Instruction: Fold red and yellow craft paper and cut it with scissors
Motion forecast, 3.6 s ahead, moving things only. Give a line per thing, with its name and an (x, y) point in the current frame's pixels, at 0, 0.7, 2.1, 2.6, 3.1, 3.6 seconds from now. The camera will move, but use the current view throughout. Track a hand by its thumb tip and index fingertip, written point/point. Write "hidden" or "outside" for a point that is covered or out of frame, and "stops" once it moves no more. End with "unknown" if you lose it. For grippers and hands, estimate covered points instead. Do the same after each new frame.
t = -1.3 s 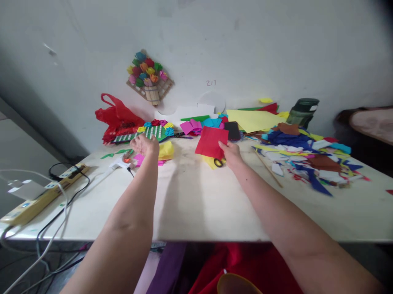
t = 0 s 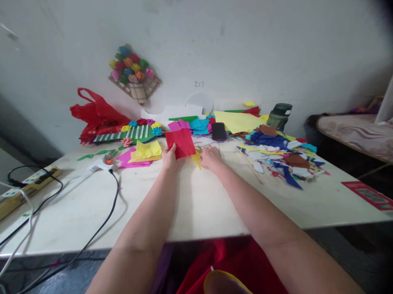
red paper sheet: (181, 144) (179, 143) (182, 141) (199, 139) (215, 137) (217, 131)
yellow paper sheet: (197, 159) (197, 159) (197, 159) (197, 159) (208, 157) (199, 146)
left hand: (176, 143)/(176, 144) (175, 143)/(175, 143) (176, 141)/(177, 140) (186, 139)/(189, 145) (199, 156)/(194, 157) (190, 141)/(191, 142)
right hand: (201, 158)/(201, 158) (229, 142)/(229, 136) (219, 150)/(224, 147) (207, 139)/(207, 140) (218, 138)/(218, 137) (223, 133)/(220, 132)

